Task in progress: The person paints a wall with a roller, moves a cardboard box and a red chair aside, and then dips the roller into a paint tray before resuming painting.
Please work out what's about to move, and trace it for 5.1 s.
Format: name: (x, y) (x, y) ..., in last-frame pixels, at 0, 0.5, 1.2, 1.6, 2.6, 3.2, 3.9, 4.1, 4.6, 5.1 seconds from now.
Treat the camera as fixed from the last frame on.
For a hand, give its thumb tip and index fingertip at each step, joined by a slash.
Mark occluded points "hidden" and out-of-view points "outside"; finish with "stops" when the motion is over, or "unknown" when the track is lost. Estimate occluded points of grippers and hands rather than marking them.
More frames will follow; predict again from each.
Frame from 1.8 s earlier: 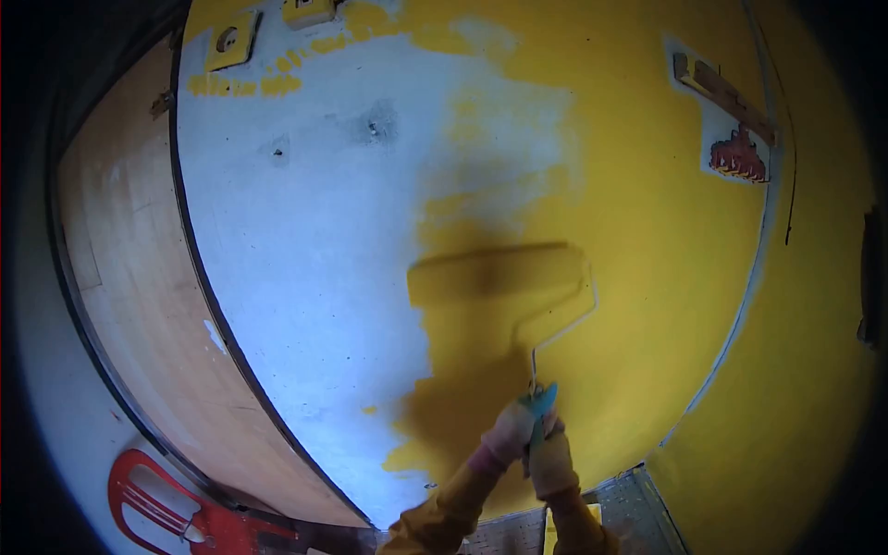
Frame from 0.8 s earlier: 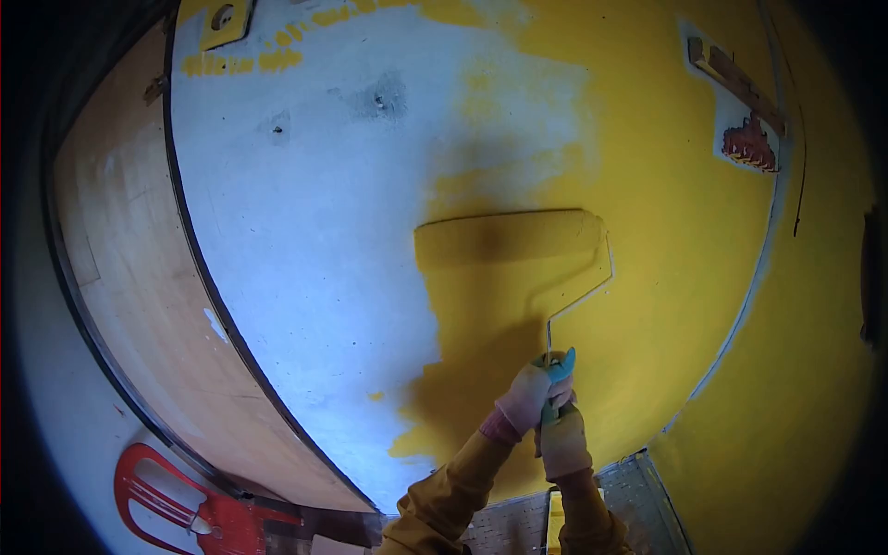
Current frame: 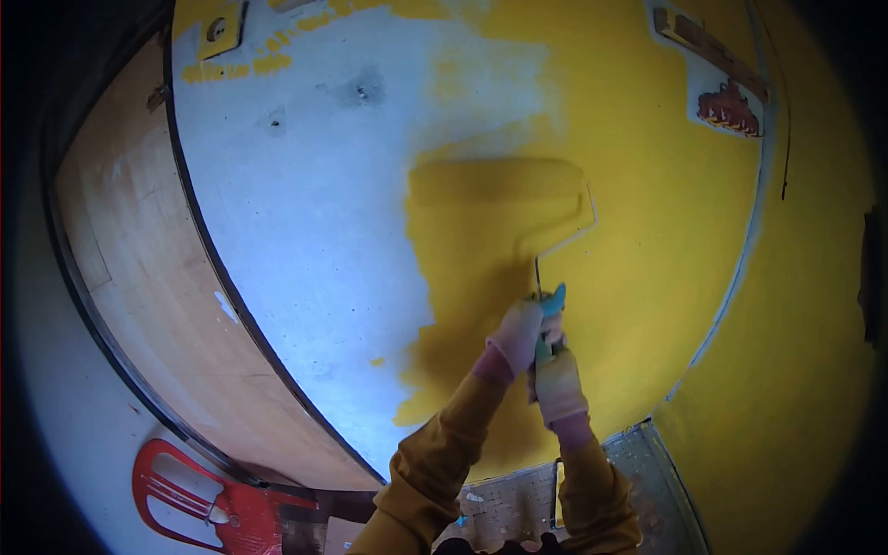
yellow paint roller: (497, 180) (592, 258) (581, 247) (572, 170) (570, 176) (541, 192) (507, 260) (502, 179) (505, 156) (542, 180)
left hand: (560, 288)/(551, 312) (612, 366)/(613, 371) (624, 341)/(620, 357) (618, 285)/(610, 303) (618, 281)/(616, 290) (599, 292)/(593, 312) (555, 356)/(552, 374) (549, 312)/(545, 301) (519, 356)/(518, 344) (591, 354)/(593, 351)
right hand: (530, 367)/(536, 371) (595, 395)/(586, 405) (584, 393)/(591, 376) (591, 328)/(583, 340) (590, 338)/(593, 347) (573, 352)/(577, 357) (545, 366)/(535, 375) (538, 329)/(526, 341) (536, 298)/(529, 322) (563, 401)/(558, 410)

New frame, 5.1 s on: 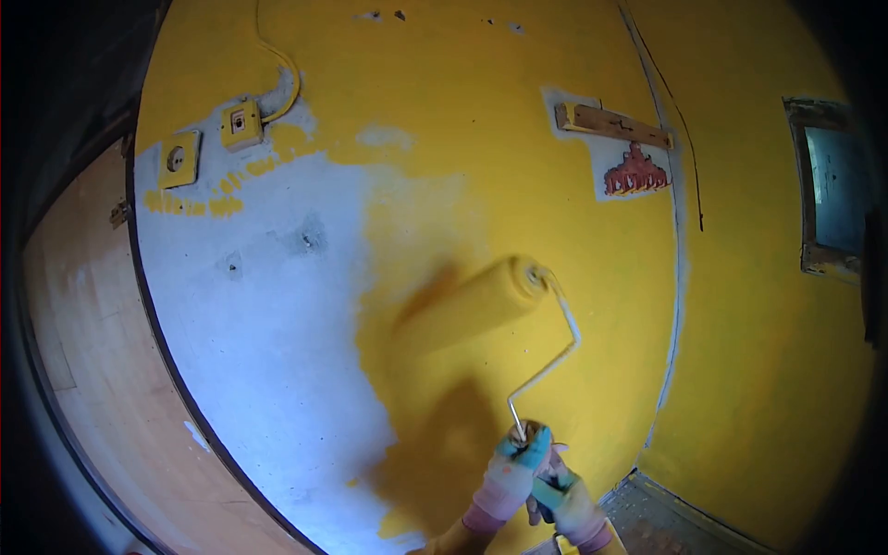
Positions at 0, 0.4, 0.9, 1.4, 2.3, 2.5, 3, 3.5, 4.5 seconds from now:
yellow paint roller: (472, 305) (482, 252) (592, 204) (570, 169) (445, 164) (376, 201) (346, 172) (337, 141) (351, 137)
left hand: (545, 436)/(546, 434) (544, 381)/(554, 380) (625, 312)/(621, 311) (601, 237)/(605, 250) (543, 265)/(543, 285) (476, 283)/(464, 288) (432, 243)/(429, 250) (391, 232)/(390, 242) (408, 241)/(406, 246)
right hand: (531, 480)/(530, 488) (526, 445)/(527, 436) (612, 349)/(619, 327) (607, 281)/(606, 272) (553, 329)/(540, 347) (497, 349)/(490, 334) (455, 323)/(453, 318) (418, 319)/(421, 313) (427, 335)/(432, 331)

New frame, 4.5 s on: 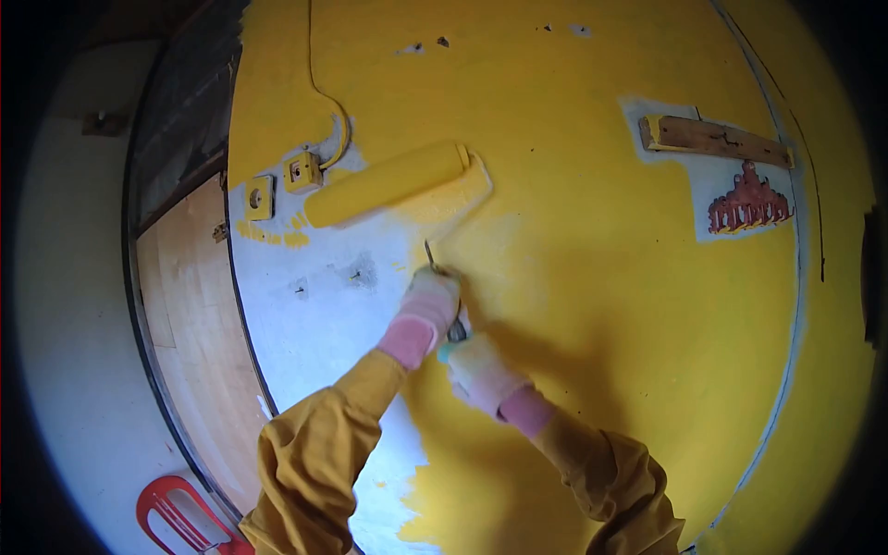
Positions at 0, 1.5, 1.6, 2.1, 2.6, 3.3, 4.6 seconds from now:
yellow paint roller: (387, 183) (396, 129) (395, 113) (417, 170) (458, 163) (412, 45) (537, 284)
left hand: (455, 283)/(455, 287) (462, 195)/(460, 217) (465, 183)/(464, 203) (476, 266)/(469, 284) (494, 271)/(501, 276) (416, 398)/(417, 376) (594, 440)/(589, 437)
right hand: (442, 382)/(447, 379) (447, 276)/(456, 280) (446, 260)/(456, 264) (427, 337)/(432, 349) (475, 326)/(470, 334) (464, 133)/(471, 146) (546, 488)/(551, 486)

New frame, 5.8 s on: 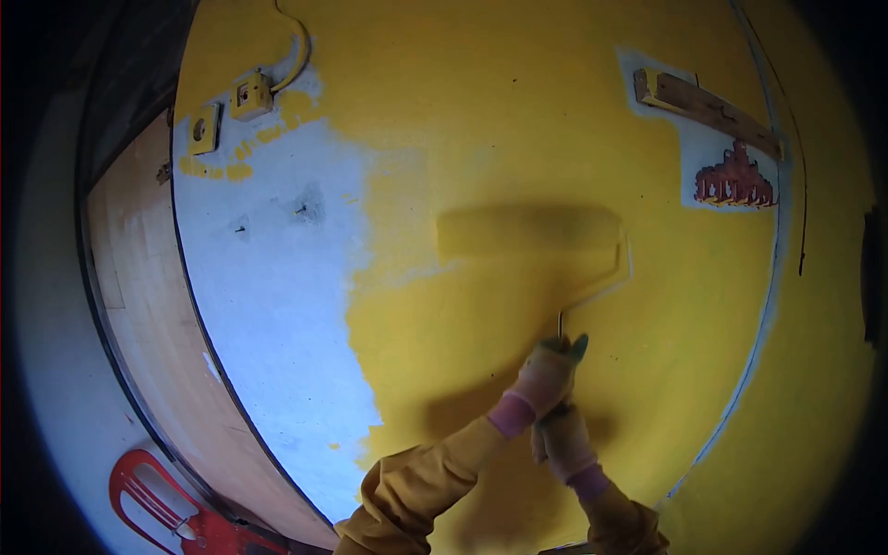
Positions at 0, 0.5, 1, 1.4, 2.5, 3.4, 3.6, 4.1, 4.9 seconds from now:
yellow paint roller: (529, 229) (538, 239) (549, 206) (561, 196) (580, 197) (587, 198) (595, 212) (585, 248) (439, 155)
left hand: (592, 346)/(576, 338) (581, 349)/(568, 357) (595, 317)/(584, 333) (607, 303)/(594, 323) (618, 332)/(618, 320) (615, 323)/(605, 341) (609, 325)/(609, 348) (593, 385)/(607, 366) (511, 261)/(511, 292)
right hand: (533, 424)/(541, 424) (527, 422)/(533, 432) (536, 399)/(544, 401) (545, 386)/(553, 387) (569, 403)/(571, 404) (561, 398)/(568, 403) (560, 415)/(562, 411) (558, 424)/(561, 430) (471, 374)/(478, 383)

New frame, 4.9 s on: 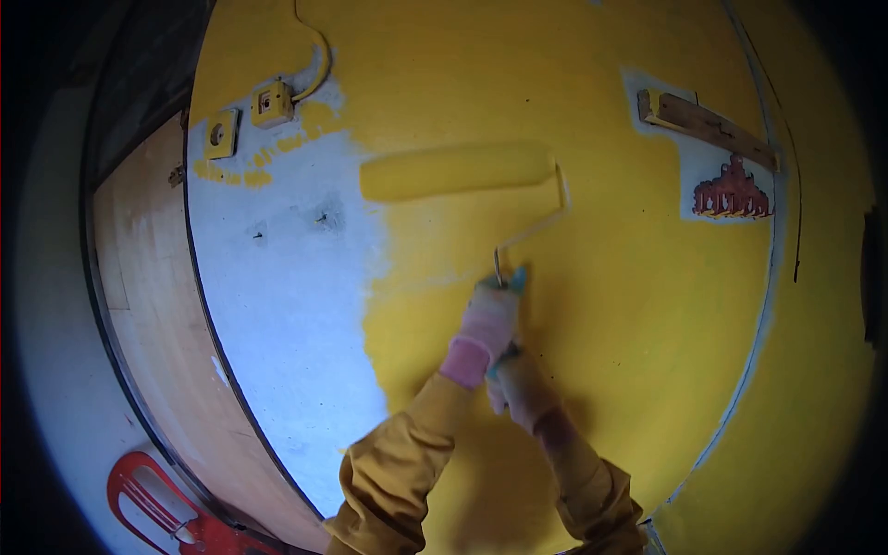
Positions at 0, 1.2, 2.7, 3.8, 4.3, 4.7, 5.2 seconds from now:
yellow paint roller: (458, 171) (475, 283) (431, 317) (389, 279) (380, 258) (399, 285) (397, 241)
left hand: (524, 272)/(523, 300) (536, 412)/(528, 431) (483, 438)/(488, 456) (410, 392)/(414, 397) (400, 378)/(412, 387) (415, 407)/(417, 415) (431, 377)/(421, 372)
right hand: (486, 377)/(492, 386) (499, 462)/(505, 470) (498, 460)/(493, 440) (403, 350)/(404, 378) (393, 334)/(400, 365) (426, 357)/(413, 392) (425, 309)/(416, 350)

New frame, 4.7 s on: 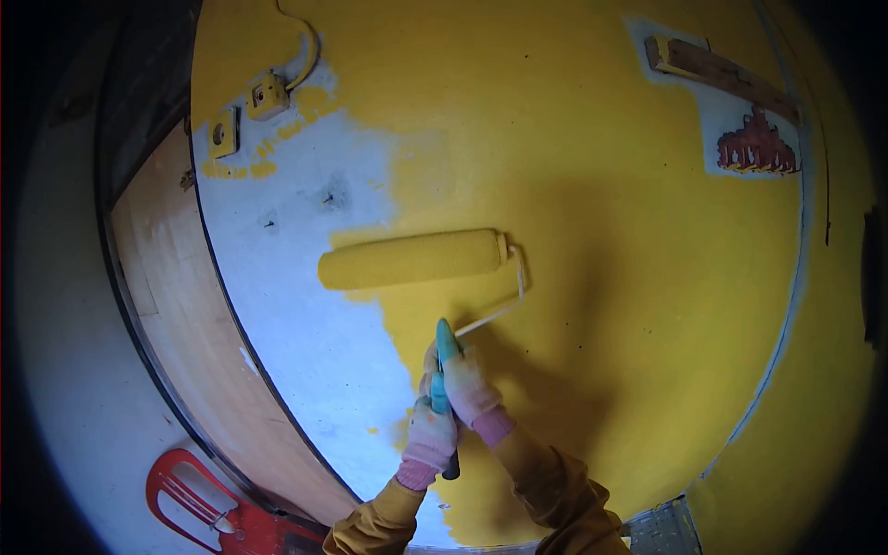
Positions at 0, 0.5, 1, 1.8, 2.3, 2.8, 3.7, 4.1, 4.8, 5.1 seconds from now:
yellow paint roller: (412, 258) (405, 214) (409, 214) (456, 200) (457, 236) (449, 168) (480, 151) (483, 155) (519, 192) (516, 193)
left hand: (436, 384)/(440, 391) (449, 351)/(441, 346) (451, 352)/(442, 345) (488, 346)/(483, 334) (497, 411)/(495, 410) (482, 326)/(491, 361) (524, 319)/(540, 356) (531, 306)/(544, 345) (577, 350)/(579, 359) (563, 349)/(570, 376)
right hand: (442, 330)/(431, 368) (437, 281)/(431, 325) (439, 283)/(429, 325) (487, 273)/(479, 310) (488, 294)/(486, 338) (485, 229)/(482, 266) (521, 213)/(524, 245) (526, 219)/(529, 247) (558, 248)/(564, 280) (556, 257)/(560, 288)

